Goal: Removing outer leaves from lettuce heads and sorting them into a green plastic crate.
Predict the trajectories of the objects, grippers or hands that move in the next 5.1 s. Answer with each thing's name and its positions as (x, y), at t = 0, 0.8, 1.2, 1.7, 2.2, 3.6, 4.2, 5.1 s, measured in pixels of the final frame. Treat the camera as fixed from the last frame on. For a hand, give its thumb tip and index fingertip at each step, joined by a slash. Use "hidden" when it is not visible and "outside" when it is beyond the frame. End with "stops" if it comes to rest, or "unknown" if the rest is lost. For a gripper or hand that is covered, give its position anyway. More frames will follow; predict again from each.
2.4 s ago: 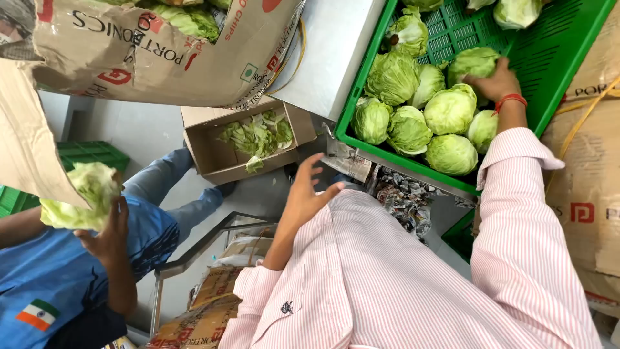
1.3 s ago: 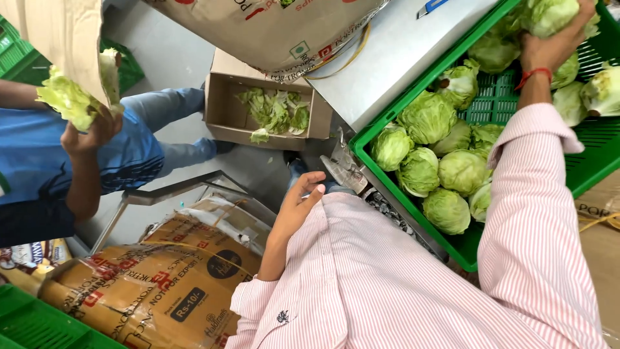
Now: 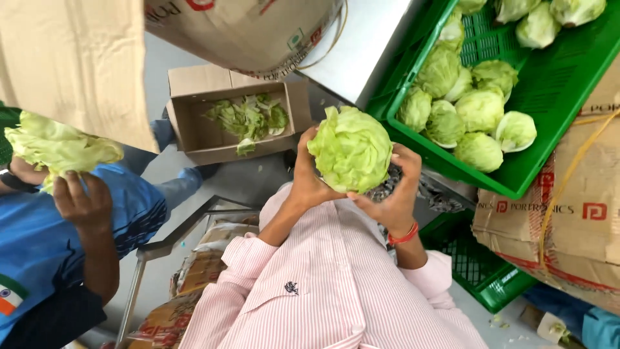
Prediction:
large lettuce head: (352, 149) (362, 155) (355, 158) (359, 172) (329, 167) (304, 126) (302, 112) (288, 118)
large torn lettuce leaf: hidden hidden hidden (401, 165) (384, 177) (370, 168) (342, 198) (356, 159)
left hand: (355, 189)/(318, 124) (363, 191)/(347, 141) (359, 195)/(335, 137) (346, 204)/(337, 145) (307, 168)/(346, 153) (270, 134)/(300, 108) (304, 133)/(265, 102) (270, 129)/(280, 115)
right hand: (347, 192)/(392, 154) (396, 151)/(393, 146) (367, 164)/(368, 150) (420, 127)/(407, 124) (413, 125)/(399, 126) (406, 159)/(392, 162) (327, 185)/(331, 179) (379, 141)/(367, 136)

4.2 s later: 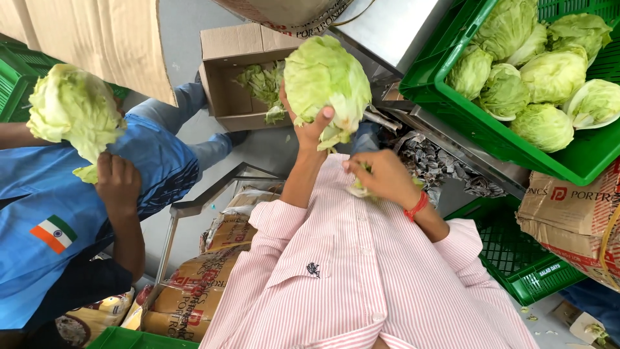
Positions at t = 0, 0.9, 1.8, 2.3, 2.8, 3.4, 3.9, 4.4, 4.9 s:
large lettuce head: (326, 87) (312, 92) (265, 121) (340, 116) (419, 132) outside outside outside outside
large torn lettuce leaf: (362, 181) (380, 141) (286, 65) hidden hidden hidden hidden hidden hidden
left hand: (327, 111)/(288, 75) (292, 104)/(303, 89) (247, 144)/(256, 119) (348, 149)/(306, 85) (423, 179)/(415, 86) (456, 84)/(448, 52) (475, 43)/(461, 23) (469, 35)/(458, 23) (467, 38)/(456, 28)
right hand: (347, 167)/(352, 161) (408, 123)/(395, 117) (329, 93)/(325, 72) (373, 148)/(367, 106) (438, 165)/(466, 108) outside outside outside outside

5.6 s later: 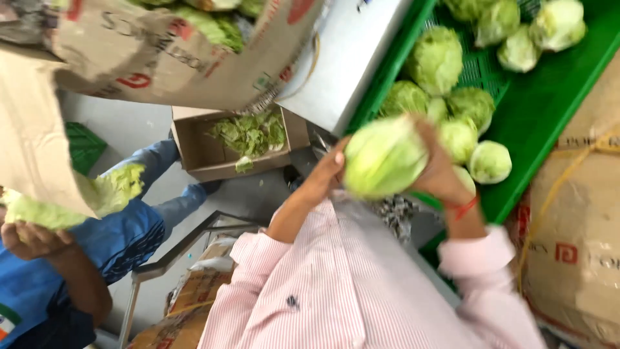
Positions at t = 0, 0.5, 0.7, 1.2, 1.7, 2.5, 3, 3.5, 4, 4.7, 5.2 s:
medium green lettuce head: (385, 157) (293, 194) (286, 194) (297, 195) (268, 173) (255, 169) (277, 183) (254, 176) (266, 189) (263, 184) (257, 182)
torn lettuce leaves: hidden hidden hidden (283, 233) (258, 254) (271, 230) (264, 252) (269, 252) (264, 223) (266, 218) (311, 197)
left hand: (341, 154)/(359, 136) (278, 199)/(286, 165) (260, 199)/(270, 168) (269, 200)/(290, 177) (238, 184)/(266, 163) (230, 183)/(265, 162) (264, 198)/(284, 173) (244, 189)/(256, 163) (280, 213)/(255, 169) (254, 190)/(261, 169) (227, 187)/(262, 170)
right hand: (393, 184)/(405, 120) (310, 213)/(317, 186) (313, 205)/(321, 198) (337, 215)/(348, 213) (291, 250)/(293, 245) (294, 229)/(293, 222) (311, 219)/(304, 220) (313, 228)/(312, 224) (282, 209)/(296, 194) (296, 207)/(305, 208) (328, 167)/(326, 168)

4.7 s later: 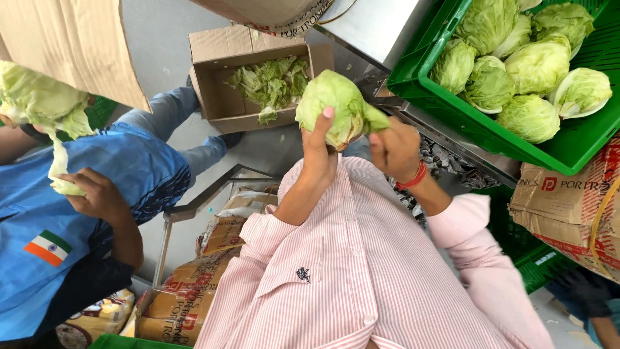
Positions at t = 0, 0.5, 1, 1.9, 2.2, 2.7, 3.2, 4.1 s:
medium green lettuce head: (331, 108) (323, 108) (312, 110) (348, 117) (354, 120) (361, 132) (339, 108) (340, 116)
torn lettuce leaves: (374, 118) (375, 131) (282, 66) hidden hidden hidden hidden hidden
small torn lettuce leaf: hidden hidden hidden (389, 116) (397, 107) (426, 105) (399, 148) (391, 143)
left hand: (326, 111)/(324, 95) (293, 110)/(324, 97) (282, 119)/(310, 101) (327, 114)/(347, 108) (349, 127)/(346, 102) (355, 152)/(356, 103) (343, 128)/(325, 87) (363, 143)/(319, 100)
right hand: (369, 134)/(378, 137) (382, 106)/(379, 108) (346, 76)/(337, 75) (395, 105)/(397, 103) (403, 95)/(404, 94) (452, 79)/(457, 73) (401, 122)/(397, 119) (376, 135)/(383, 126)

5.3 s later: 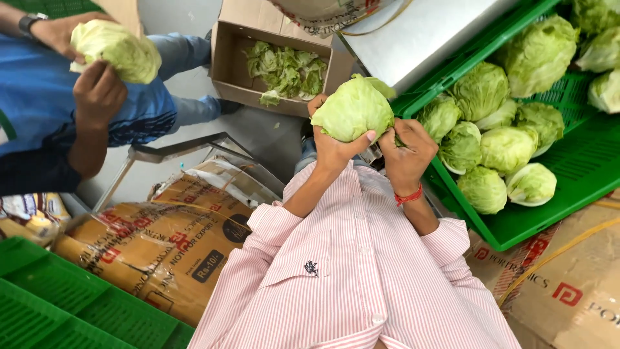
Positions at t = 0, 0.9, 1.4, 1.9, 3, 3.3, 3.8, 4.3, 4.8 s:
medium green lettuce head: (354, 111) (304, 100) (295, 112) (292, 107) outside (576, 144) (567, 145) stops
small torn lettuce leaf: (399, 141) (370, 125) (345, 140) hidden hidden hidden hidden hidden hidden
left hand: (372, 132)/(334, 99) (262, 116)/(284, 95) (226, 136)/(259, 103) (254, 120)/(260, 101) (447, 132)/(450, 125) (455, 118)/(456, 121) (439, 114)/(444, 120) (370, 134)/(379, 137) (398, 124)/(404, 127)
right hand: (390, 130)/(394, 121) (390, 97)/(372, 111) (343, 122)/(338, 126) (348, 101)/(346, 108) outside (606, 147)/outside outside outside outside

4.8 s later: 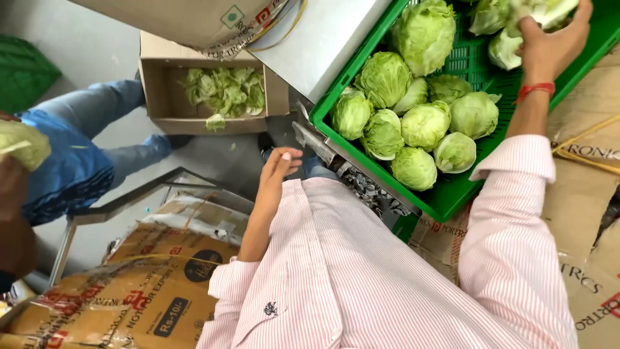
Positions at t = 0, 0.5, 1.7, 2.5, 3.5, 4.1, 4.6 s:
small pale lettuce head: (542, 11) (355, 114) (214, 174) (206, 188) (227, 179) (232, 179) (236, 180)
large pale lettuce head: (21, 145) (21, 145) (21, 145) (21, 145) (21, 145) (236, 169) (344, 98)
left hand: (285, 154)/(295, 153) (304, 177)/(297, 126) (236, 199)/(202, 152) (219, 213)/(192, 164) (222, 195)/(220, 169) (201, 193)/(203, 171) (228, 197)/(225, 160)
right hand: (532, 31)/outside (347, 146)/(382, 111) (233, 199)/(229, 184) (236, 193)/(241, 187) (151, 244)/(137, 188) (170, 247)/(169, 175) (350, 146)/(302, 123)

